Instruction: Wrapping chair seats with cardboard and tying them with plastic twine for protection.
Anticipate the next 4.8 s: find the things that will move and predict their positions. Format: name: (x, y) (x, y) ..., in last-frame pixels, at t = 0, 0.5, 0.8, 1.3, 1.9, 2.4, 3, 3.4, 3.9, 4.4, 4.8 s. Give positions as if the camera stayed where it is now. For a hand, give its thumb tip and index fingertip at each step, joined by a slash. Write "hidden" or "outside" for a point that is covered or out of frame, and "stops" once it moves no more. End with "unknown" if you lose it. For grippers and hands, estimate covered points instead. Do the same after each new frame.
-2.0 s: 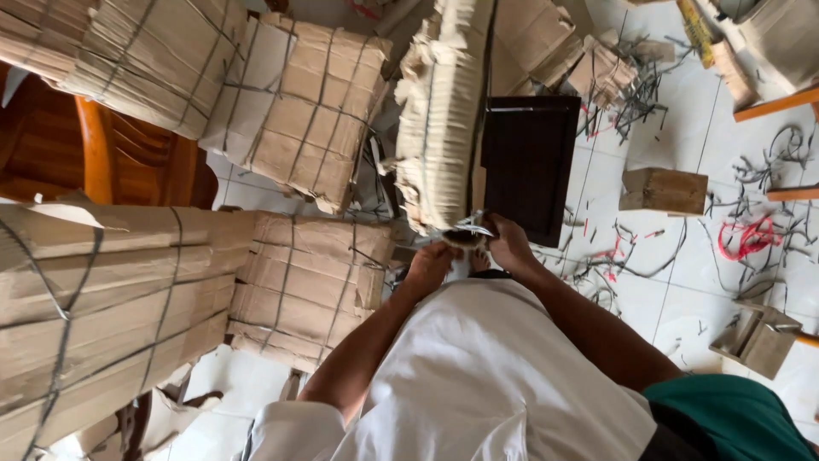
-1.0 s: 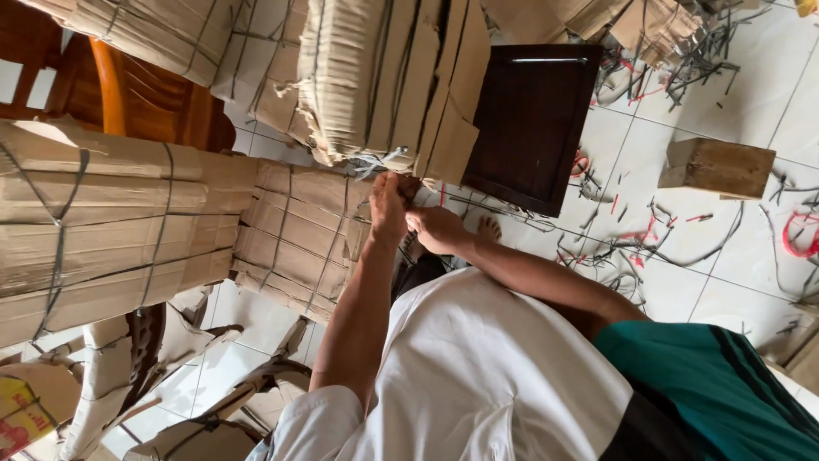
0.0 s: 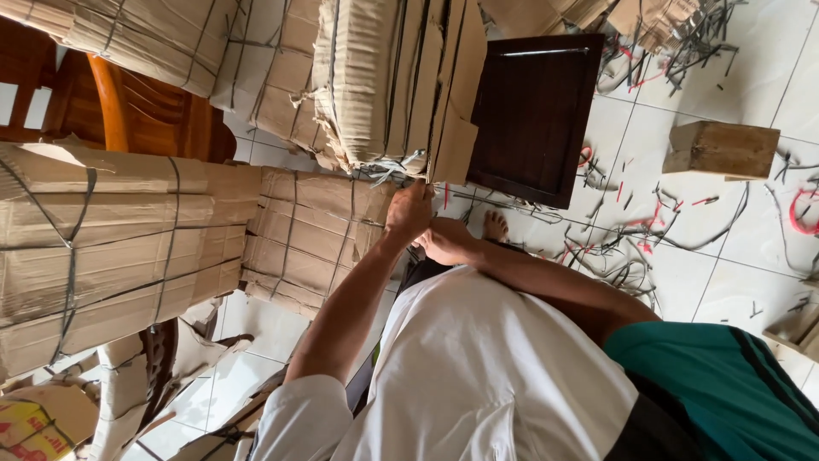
grey plastic twine: (424, 207) (424, 200) (421, 208) (418, 224) (420, 209) (423, 210) (430, 220) (426, 212) (425, 203) (419, 205) (412, 177)
left hand: (432, 192)/(429, 199) (430, 188)/(434, 198) (427, 183)/(433, 194) (428, 181)/(434, 190) (429, 182)/(435, 184) (427, 185)/(432, 189) (409, 186)/(415, 197) (426, 190)/(429, 202) (427, 187)/(432, 193) (427, 178)/(420, 188) (414, 181)/(416, 190)
right hand: (425, 239)/(432, 249) (448, 232)/(444, 234) (429, 221)/(422, 211) (424, 247)/(418, 244) (416, 218)/(416, 217) (430, 212)/(429, 213) (448, 222)/(444, 230) (422, 225)/(423, 234) (422, 209)/(422, 211) (425, 223)/(428, 234) (523, 90)/(531, 89)

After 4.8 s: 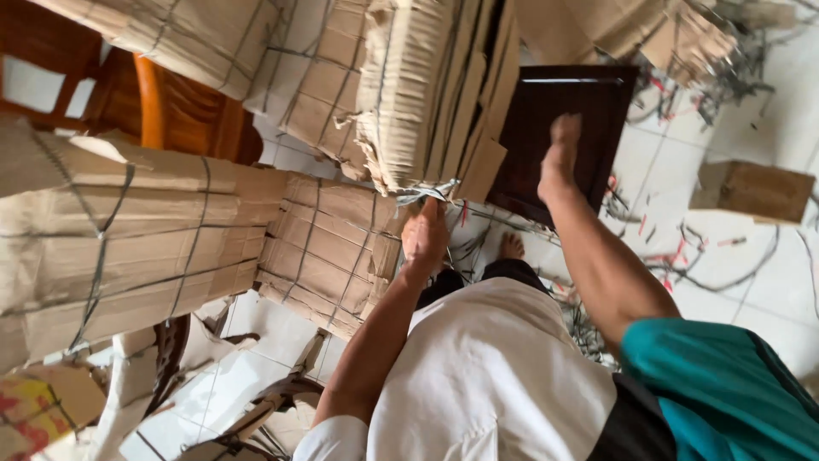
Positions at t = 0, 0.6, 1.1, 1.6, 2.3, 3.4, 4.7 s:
left hand: (443, 206)/(444, 215) (445, 223)/(447, 221) (448, 225)/(448, 229) (449, 223)/(448, 230) (453, 228)/(454, 230) (446, 224)/(452, 229) (453, 231)/(455, 231)
right hand: (559, 125)/(566, 123) (477, 99)/(471, 101) (466, 161)/(473, 142) (457, 179)/(465, 155) (460, 175)/(461, 166) (466, 80)/(464, 105) (444, 213)/(445, 213)

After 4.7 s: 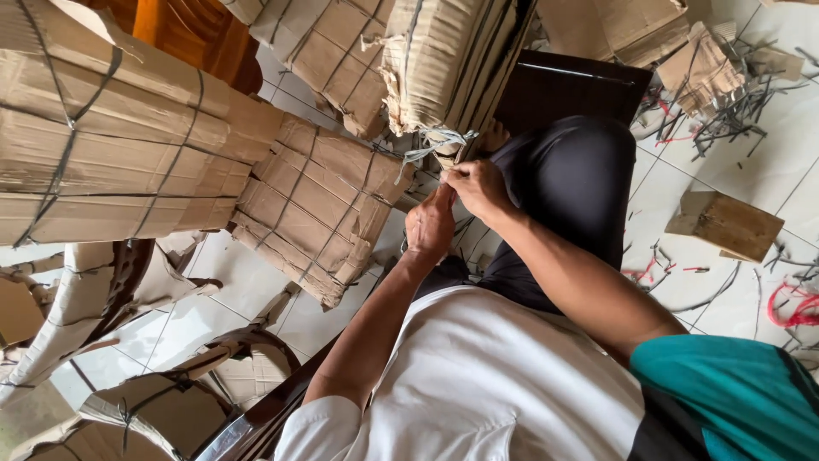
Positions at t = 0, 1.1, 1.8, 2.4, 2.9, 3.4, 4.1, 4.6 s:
left hand: (449, 197)/(451, 198) (441, 182)/(445, 180) (435, 184)/(424, 171) (425, 175)/(415, 164) (429, 174)/(414, 161) (427, 178)/(416, 163) stops
right hand: (445, 176)/(444, 177) (450, 197)/(449, 202) (440, 176)/(438, 178) (475, 203)/(474, 215) (454, 191)/(469, 206) (481, 100)/(508, 96) (483, 109)/(482, 96) (455, 186)/(454, 195)

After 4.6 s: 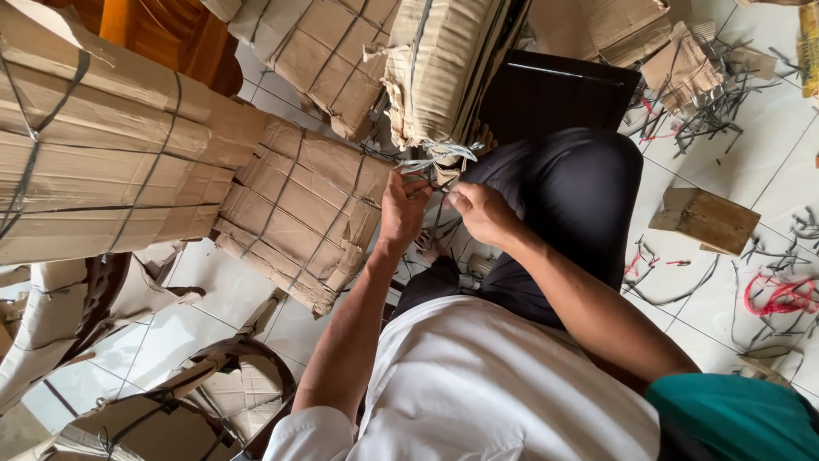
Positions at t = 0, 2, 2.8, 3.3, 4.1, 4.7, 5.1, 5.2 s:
left hand: (428, 190)/(418, 169) (435, 171)/(423, 176) (412, 160)/(418, 167) (419, 152)/(419, 156) (437, 172)/(441, 180) (437, 178)/(436, 183) (438, 190)/(440, 185) (438, 192)/(440, 185)
right hand: (454, 195)/(453, 205) (452, 174)/(451, 170) (460, 189)/(452, 190) (456, 185)/(444, 185) (461, 184)/(450, 188) (463, 190)/(455, 183) (456, 199)/(444, 186) (457, 200)/(445, 185)

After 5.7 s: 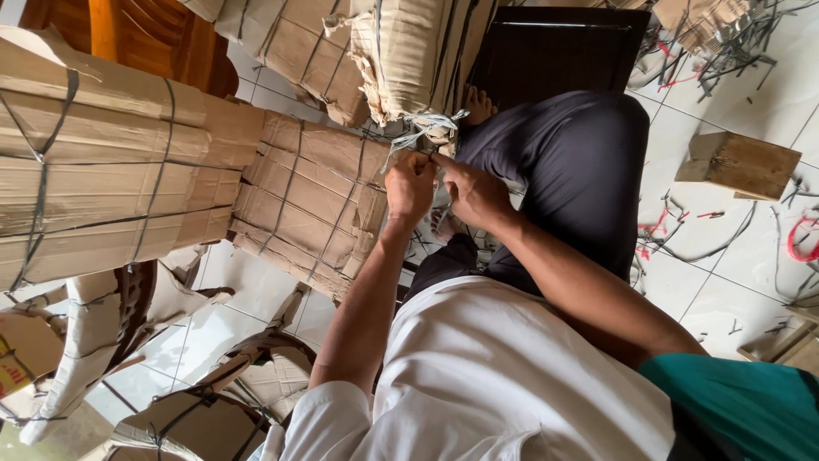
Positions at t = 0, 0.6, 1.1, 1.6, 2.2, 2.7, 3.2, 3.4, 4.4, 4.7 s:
grey plastic twine: (429, 155) (429, 155) (430, 155) (436, 159) (440, 159) (444, 151) (443, 149) (438, 146) (440, 144) (432, 173)
left hand: (434, 166)/(435, 168) (429, 166)/(416, 157) (432, 168)/(417, 159) (434, 171)/(438, 167) (434, 170)/(438, 169) (425, 157)/(427, 157) (412, 148)/(419, 151) (397, 132)/(402, 131) (407, 134)/(411, 143) (419, 195)/(427, 215)
right hand: (453, 187)/(435, 158) (442, 176)/(433, 159) (437, 163)/(434, 158) (441, 166)/(441, 161) (449, 154)/(443, 164) (469, 129)/(468, 145) (457, 141)/(458, 159) (451, 147)/(451, 167) (471, 139)/(464, 150) (491, 152)/(489, 140)

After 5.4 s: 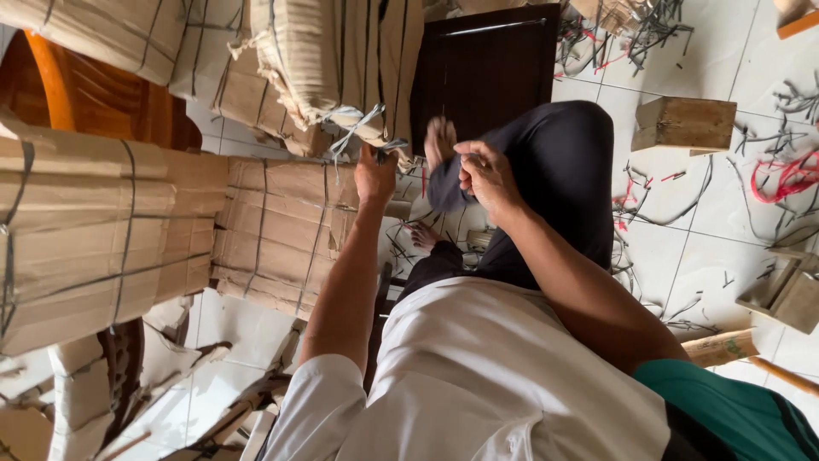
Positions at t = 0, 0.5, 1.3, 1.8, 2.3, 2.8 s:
left hand: (396, 156)/(378, 143) (410, 164)/(370, 150) (403, 127)/(386, 124) (488, 190)/(483, 197) (462, 187)/(458, 190) (560, 206)/(561, 213)
right hand: (462, 160)/(456, 151) (461, 200)/(454, 198) (582, 156)/(572, 159) (637, 154)/(626, 158) (635, 92)/(627, 93) (655, 30)/(649, 41)

